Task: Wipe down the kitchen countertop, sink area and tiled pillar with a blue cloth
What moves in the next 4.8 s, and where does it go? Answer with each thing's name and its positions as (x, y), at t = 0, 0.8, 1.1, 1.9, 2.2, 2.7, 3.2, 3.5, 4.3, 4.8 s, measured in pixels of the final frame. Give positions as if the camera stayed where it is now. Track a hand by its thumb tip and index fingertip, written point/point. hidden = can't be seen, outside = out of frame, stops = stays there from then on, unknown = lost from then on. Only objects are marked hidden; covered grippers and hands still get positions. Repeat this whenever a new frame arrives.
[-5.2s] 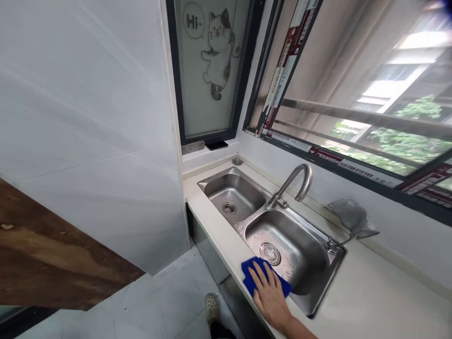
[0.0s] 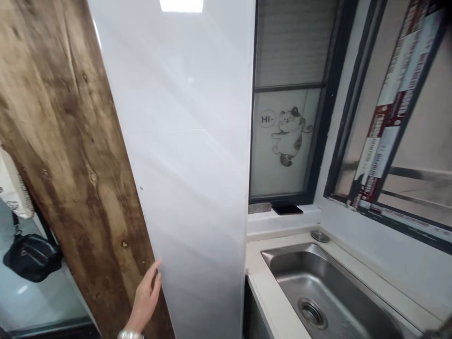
blue cleaning cloth: hidden hidden (258, 189) (225, 109) (173, 100) (147, 176) (203, 196) (230, 141) (184, 169) (183, 243)
left hand: (159, 275)/(161, 262) (176, 204)/(171, 191) (176, 204)/(170, 191) (177, 209)/(172, 195) (177, 210)/(175, 197) (169, 235)/(179, 223) (117, 183)/(112, 175) (135, 164)/(124, 157) (137, 165)/(129, 159) (137, 165)/(128, 159)

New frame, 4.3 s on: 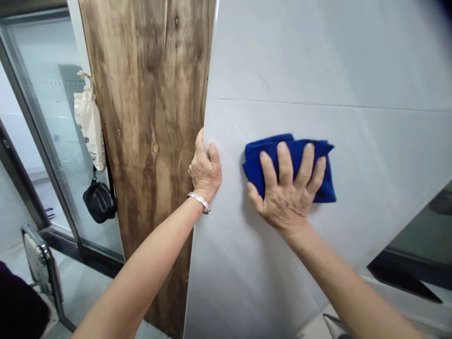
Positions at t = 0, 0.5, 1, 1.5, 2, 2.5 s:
blue cleaning cloth: (288, 167) (239, 268) (303, 243) (397, 206) (310, 306) (415, 169)
right hand: (250, 186)/(261, 155) (233, 262)/(235, 237) unknown

